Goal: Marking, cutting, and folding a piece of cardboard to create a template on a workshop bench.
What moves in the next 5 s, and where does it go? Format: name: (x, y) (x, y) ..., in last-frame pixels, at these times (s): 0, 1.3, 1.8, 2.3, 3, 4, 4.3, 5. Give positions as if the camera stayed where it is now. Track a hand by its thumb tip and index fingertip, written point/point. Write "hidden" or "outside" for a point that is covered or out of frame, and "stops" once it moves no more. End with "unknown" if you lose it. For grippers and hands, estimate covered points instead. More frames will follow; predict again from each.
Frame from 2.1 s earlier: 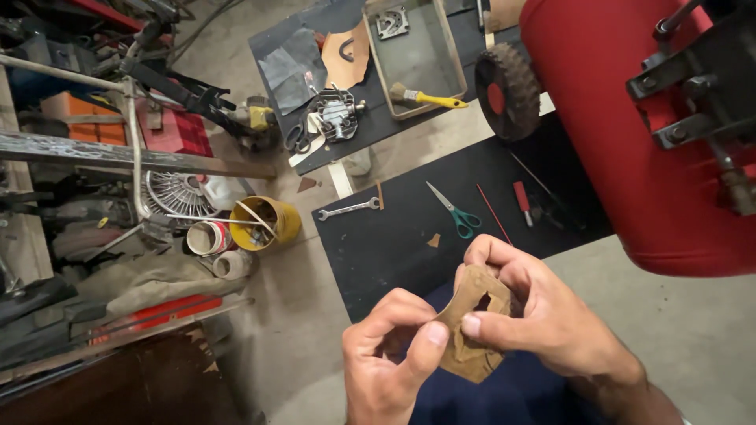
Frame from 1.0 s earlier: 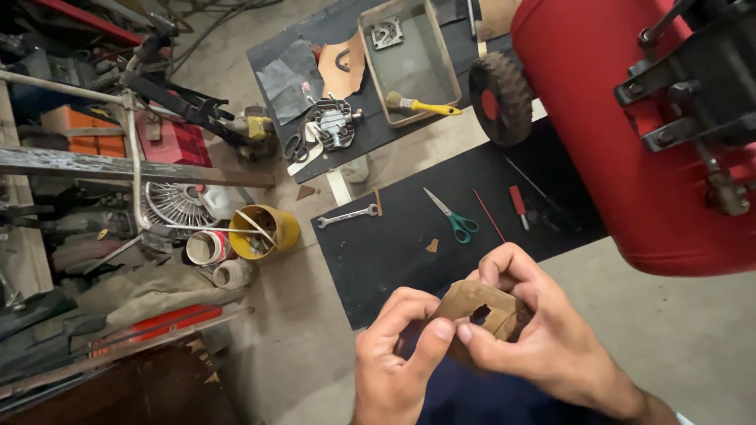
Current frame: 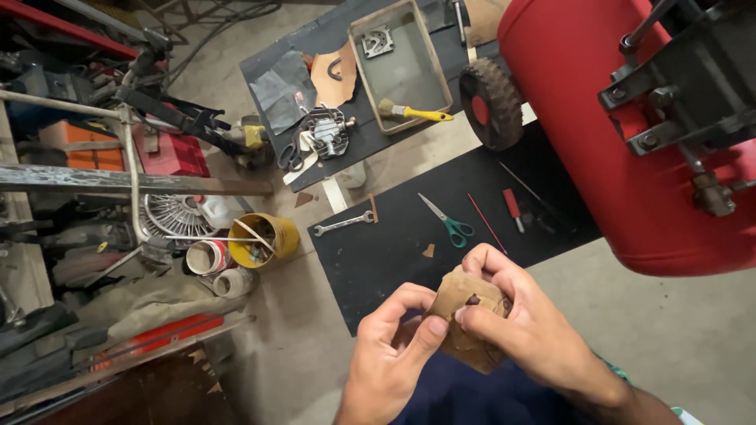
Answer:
brown cardboard template: (470, 316) (462, 311) (465, 317) (472, 305) (461, 295) (469, 316) (460, 311) (463, 319)
left hand: (443, 321)/(445, 316) (424, 311)/(439, 310) (422, 326)/(433, 324) (436, 336)/(441, 338) (427, 325)/(429, 335) (425, 321)/(429, 326) (439, 323)/(440, 327) (421, 317)/(439, 323)
right hand: (457, 312)/(476, 291) (449, 303)/(466, 290) (501, 309)/(513, 311) (498, 353)/(490, 359) (484, 304)/(498, 263) (467, 321)/(465, 318) (453, 325)/(448, 323) (460, 320)/(459, 317)

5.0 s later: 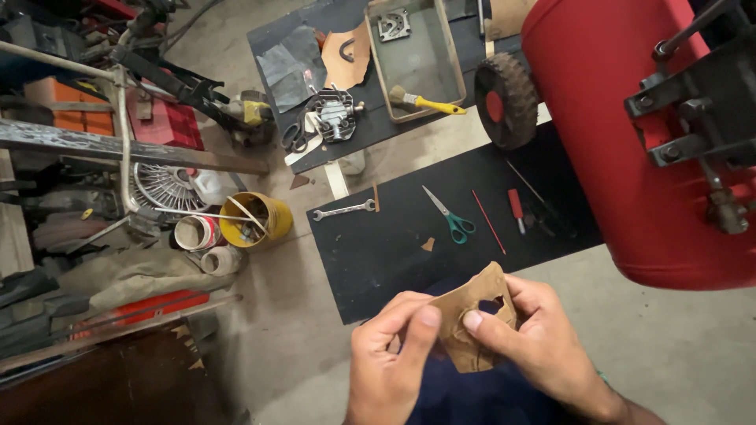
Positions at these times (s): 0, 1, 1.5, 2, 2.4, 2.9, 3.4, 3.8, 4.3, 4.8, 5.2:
brown cardboard template: (474, 316) (469, 308) (470, 330) (475, 332) (470, 333) (455, 314) (433, 313) (434, 297) (454, 259) (424, 240) (436, 246)
left hand: (435, 312)/(450, 319) (437, 318)/(443, 321) (442, 323)/(451, 331) (446, 325)/(448, 326) (440, 321)/(446, 322) (400, 302)/(426, 293) (407, 293)/(433, 282) (420, 266)/(430, 270) (407, 241)/(431, 248) (413, 246)/(415, 241) (419, 275)/(417, 260)
right hand: (469, 317)/(466, 314) (468, 311)/(466, 316) (471, 325)/(467, 319) (459, 333)/(459, 330) (474, 330)/(458, 323) (463, 312)/(454, 279) (442, 308)/(434, 275) (438, 296)/(436, 268) (453, 248)/(461, 244) (436, 256)/(440, 219) (454, 265)/(451, 237)

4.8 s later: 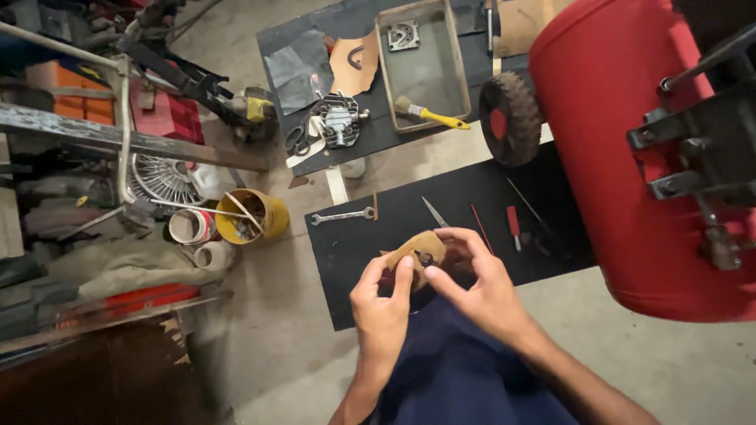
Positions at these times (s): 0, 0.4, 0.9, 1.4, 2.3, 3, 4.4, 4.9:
brown cardboard template: (417, 256) (429, 265) (446, 290) (446, 305) (456, 314) (454, 325) (416, 286) (396, 259)
left hand: (406, 262)/(408, 257) (410, 292)/(409, 276) (422, 315)/(422, 310) (427, 330)/(437, 333) (430, 346)/(426, 346) (428, 346)/(428, 349) (398, 299)/(402, 298) (387, 261)/(386, 260)
right hand: (428, 273)/(434, 236) (445, 285)/(444, 256) (444, 312)/(447, 282) (440, 320)/(429, 287) (460, 339)/(459, 303) (454, 342)/(463, 313) (409, 305)/(419, 276) (517, 278)/(521, 272)

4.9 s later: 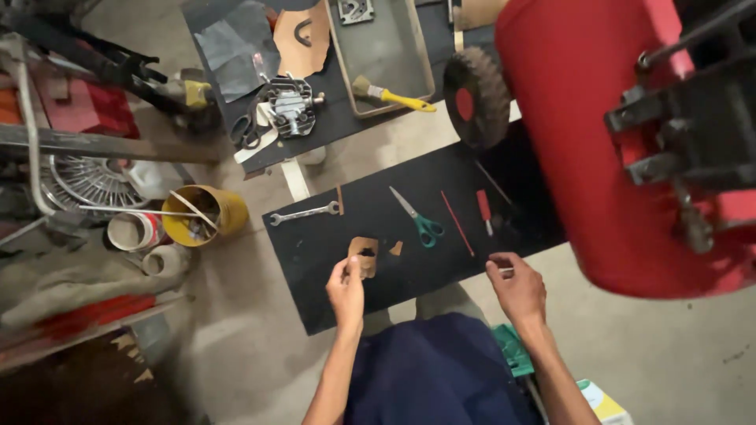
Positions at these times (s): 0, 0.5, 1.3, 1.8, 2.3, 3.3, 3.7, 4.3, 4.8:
brown cardboard template: (364, 256) (362, 255) (351, 254) (347, 251) stops
red-handled craft knife: (484, 209) (484, 209) (386, 248) (383, 252) (376, 253) (376, 260) stops
left hand: (355, 260)/(354, 258) (352, 257)/(347, 259) (352, 269)/(341, 261) (348, 270)/(339, 262) (346, 269)/(337, 261) (345, 269)/(335, 253) stops
right hand: (489, 265)/(492, 259) (476, 223)/(490, 216) (373, 252)/(373, 244) (367, 250)/(370, 246) (362, 249)/(366, 246) (361, 255)/(365, 253) stops

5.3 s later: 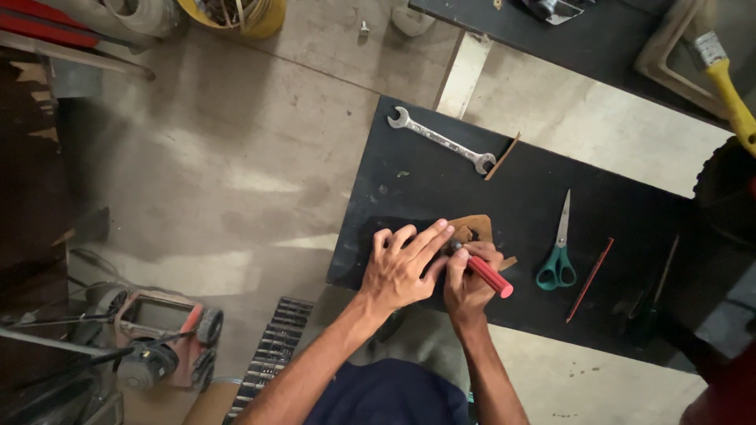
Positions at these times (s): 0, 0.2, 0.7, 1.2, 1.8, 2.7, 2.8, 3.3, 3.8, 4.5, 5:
brown cardboard template: (470, 233) (470, 232) (470, 233) (469, 235) (467, 239) (479, 236) (478, 236) (474, 240) (470, 244) (593, 396) outside
red-handled craft knife: (486, 270) (488, 274) (483, 274) (482, 277) (509, 278) (541, 264) (543, 263) (603, 278) (645, 260) (660, 291) (660, 291)
green-handled scissors: (559, 249) (559, 249) (559, 249) (559, 249) (559, 249) (559, 249) (559, 249) (559, 249) (559, 249) (561, 243) outside
left hand: (446, 256)/(452, 228) (447, 257)/(453, 228) (447, 259)/(452, 227) (446, 258)/(452, 227) (451, 260)/(452, 228) (476, 250)/(478, 247) (475, 250)/(478, 247) (456, 250)/(447, 219) (462, 251)/(458, 224) (597, 398)/(556, 351) outside
right hand: (464, 248)/(469, 250) (465, 250)/(473, 253) (464, 249)/(467, 252) (463, 254)/(465, 258) (484, 260)/(483, 262) (504, 246)/(495, 252) (504, 246)/(495, 252) (548, 265)/(562, 270) (595, 265)/(618, 273) (542, 265)/(558, 264) outside

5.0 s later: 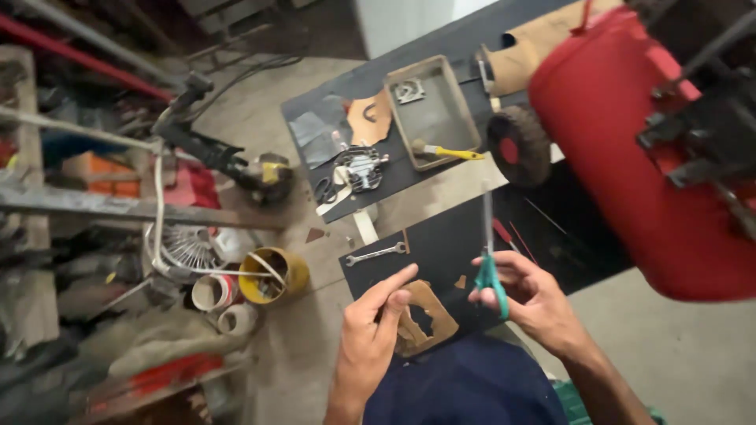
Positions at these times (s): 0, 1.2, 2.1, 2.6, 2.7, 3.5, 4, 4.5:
brown cardboard template: (422, 318) (462, 293) (502, 314) (513, 313) (512, 313) (504, 315) (494, 289) (498, 299)
green-handled scissors: (489, 266) (589, 300) (573, 318) (564, 318) (565, 319) (568, 324) (556, 314) (547, 323)
left hand: (405, 293)/(413, 268) (454, 298)/(459, 302) (504, 322)/(495, 316) (511, 321)/(505, 327) (510, 322)/(505, 328) (511, 319)/(502, 328) (515, 311)/(496, 280) (516, 309)/(514, 301)
right hand: (480, 297)/(475, 266) (638, 355)/(586, 329) (625, 366)/(569, 312) (597, 377)/(599, 306) (601, 377)/(601, 307) (596, 372)/(630, 308) (584, 358)/(600, 308) (586, 374)/(590, 318)

